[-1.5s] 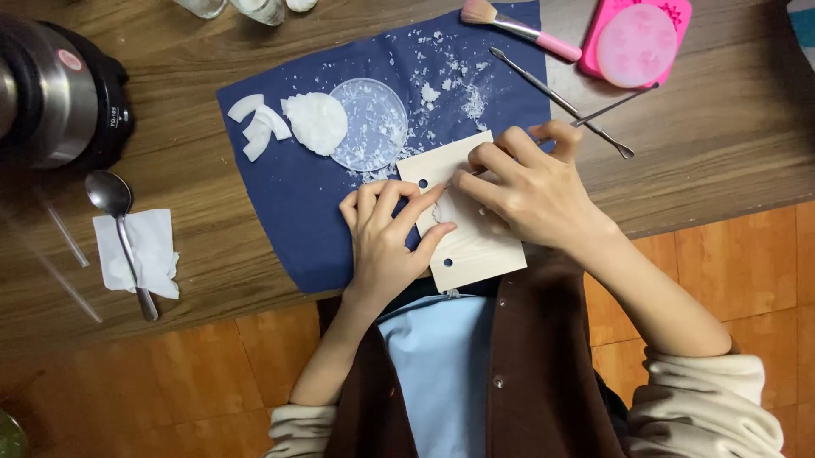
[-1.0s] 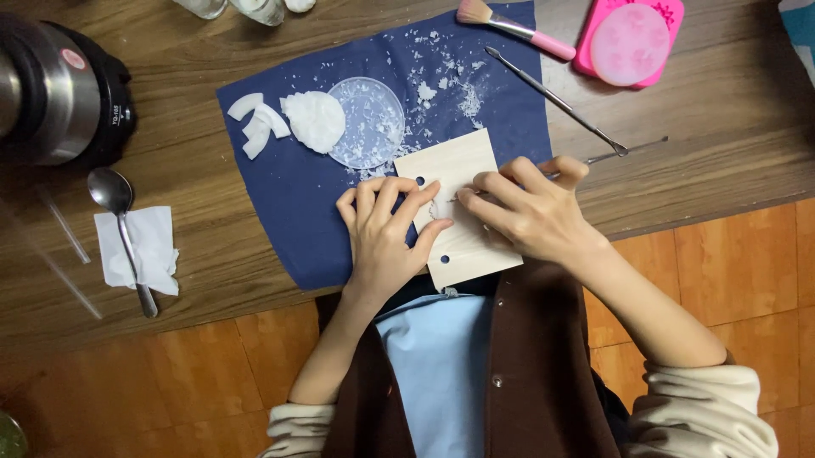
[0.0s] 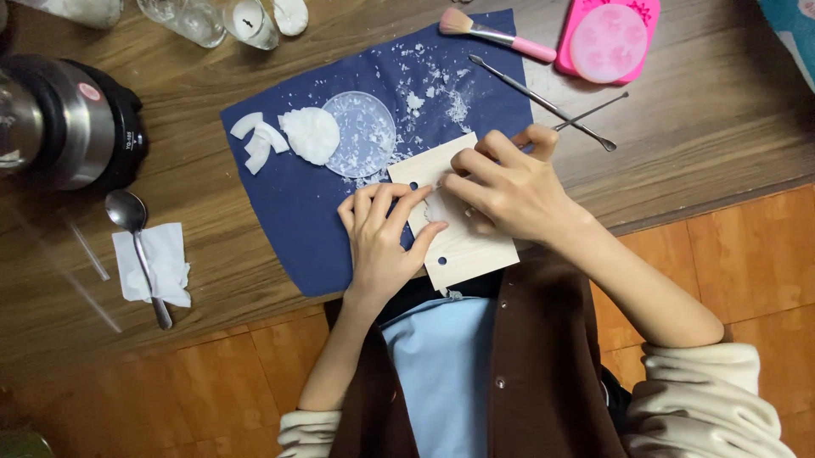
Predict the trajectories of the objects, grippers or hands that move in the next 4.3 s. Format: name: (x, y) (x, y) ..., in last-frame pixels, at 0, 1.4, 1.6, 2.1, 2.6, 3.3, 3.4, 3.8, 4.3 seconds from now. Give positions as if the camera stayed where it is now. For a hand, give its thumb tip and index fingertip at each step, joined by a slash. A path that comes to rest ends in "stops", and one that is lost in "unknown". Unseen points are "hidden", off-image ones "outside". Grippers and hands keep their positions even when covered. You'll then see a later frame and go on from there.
thin metal carving tool: (532, 140) (542, 170) (540, 141) (531, 143) (542, 164) (533, 147) (529, 146) (535, 158) (537, 174)
right hand: (473, 182)/(462, 191) (472, 207)/(481, 213) (469, 181)/(472, 190) (465, 188)/(468, 193) (474, 199)/(478, 213) (465, 186)/(467, 197) (461, 189)/(465, 195) (466, 192)/(472, 204) (466, 212)/(475, 218)

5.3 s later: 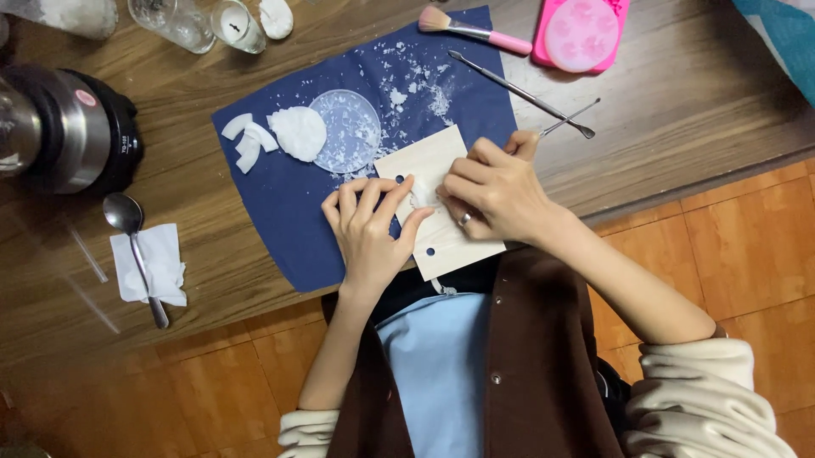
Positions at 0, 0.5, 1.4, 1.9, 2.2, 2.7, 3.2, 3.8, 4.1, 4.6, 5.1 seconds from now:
thin metal carving tool: (517, 148) (517, 147) (514, 147) (511, 135) (498, 120) (511, 137) (528, 142) (504, 122) (505, 124) (514, 144) (508, 122)
right hand: (453, 193)/(460, 201) (450, 191)/(460, 191) (448, 189)/(460, 198) (441, 179)/(454, 180) (432, 167)/(444, 172) (447, 184)/(454, 190) (457, 183)/(470, 188) (437, 164)/(443, 174) (439, 169)/(445, 178) (449, 187)/(457, 195) (443, 167)/(454, 171)

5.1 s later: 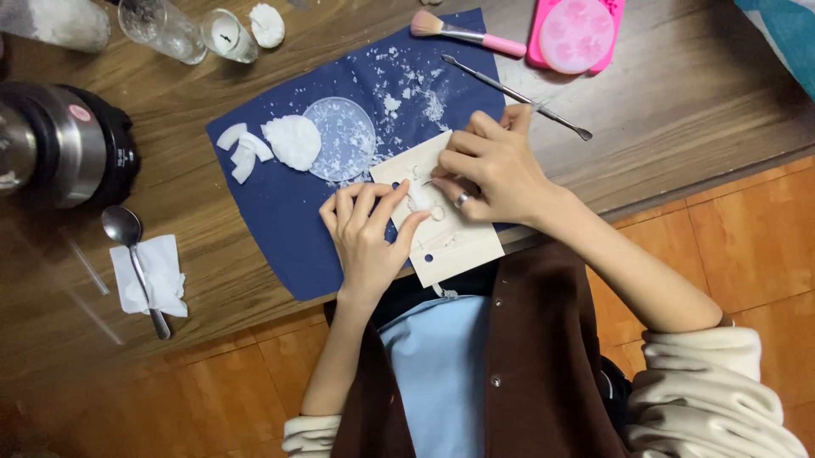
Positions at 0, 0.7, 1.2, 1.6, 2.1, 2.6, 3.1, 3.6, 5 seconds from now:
thin metal carving tool: (504, 127) (494, 120) (508, 142) (506, 149) (492, 113) (498, 126) (510, 150) (496, 116) (510, 150)
right hand: (439, 173)/(450, 177) (431, 171)/(442, 181) (447, 191)/(454, 199) (448, 199)/(457, 202) (427, 168)/(440, 171) (438, 177)/(450, 186) (451, 201)/(460, 208) (430, 169)/(439, 173) (448, 202)/(460, 211)

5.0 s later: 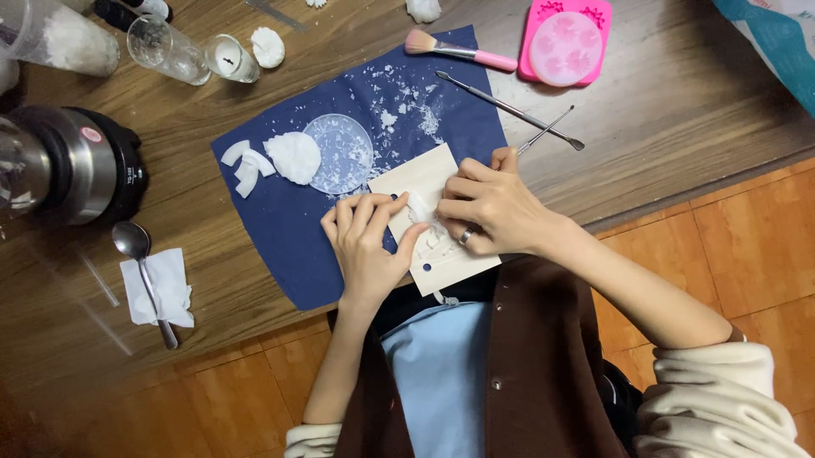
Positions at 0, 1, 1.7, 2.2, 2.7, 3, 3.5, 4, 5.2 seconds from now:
thin metal carving tool: (504, 163) (510, 92) (532, 72) (520, 197) (522, 167) (491, 148) (488, 140) (498, 153) (487, 135)
left hand: (425, 222)/(407, 201) (425, 167)/(419, 160) (392, 142)/(386, 144) (418, 253)/(403, 243) (429, 229)/(402, 193) (423, 225)/(406, 199) stops
right hand: (445, 214)/(458, 222) (424, 145)/(444, 143) (421, 107)/(441, 119) (440, 243)/(450, 204) (459, 179)/(471, 186) (449, 177)/(450, 185) (423, 173)/(445, 177) (432, 190)/(454, 191) (426, 174)/(451, 177)

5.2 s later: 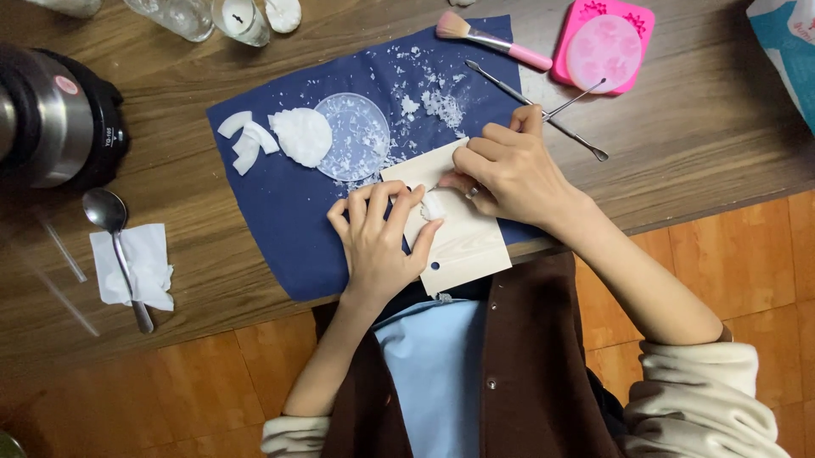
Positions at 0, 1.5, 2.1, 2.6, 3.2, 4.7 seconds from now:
thin metal carving tool: (518, 134) (532, 173) (516, 130) (517, 135) (528, 156) (540, 91)
right hand: (447, 168)/(474, 174) (460, 202)/(487, 207) (443, 169)/(471, 175) (443, 169)/(472, 174) (455, 186)/(480, 191) (458, 110)/(447, 121)

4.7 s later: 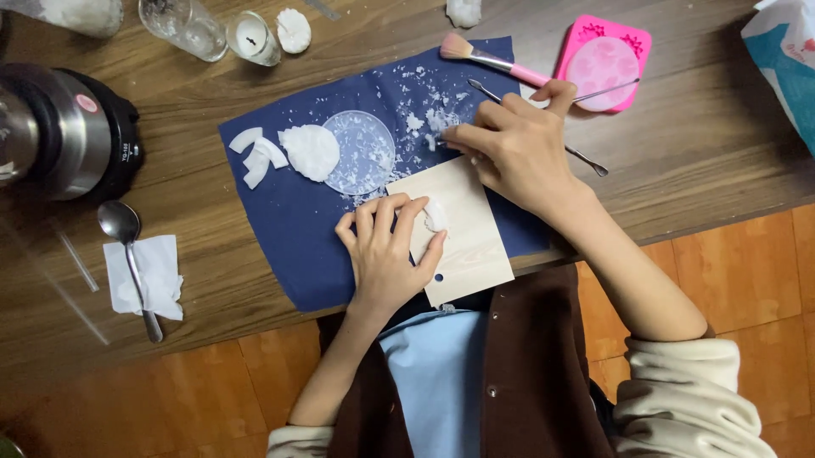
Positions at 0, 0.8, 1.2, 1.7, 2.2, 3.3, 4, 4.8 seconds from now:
thin metal carving tool: (540, 109) (556, 167) (549, 176) (552, 181) (550, 189) (524, 140) (533, 166) (543, 175)
right hand: (461, 128)/(450, 138) (514, 163)/(448, 145) (525, 173)/(447, 149) (507, 166)/(445, 156) (503, 191)/(457, 152) (461, 184)/(461, 190) (470, 206)/(470, 212) (462, 210)/(483, 214)

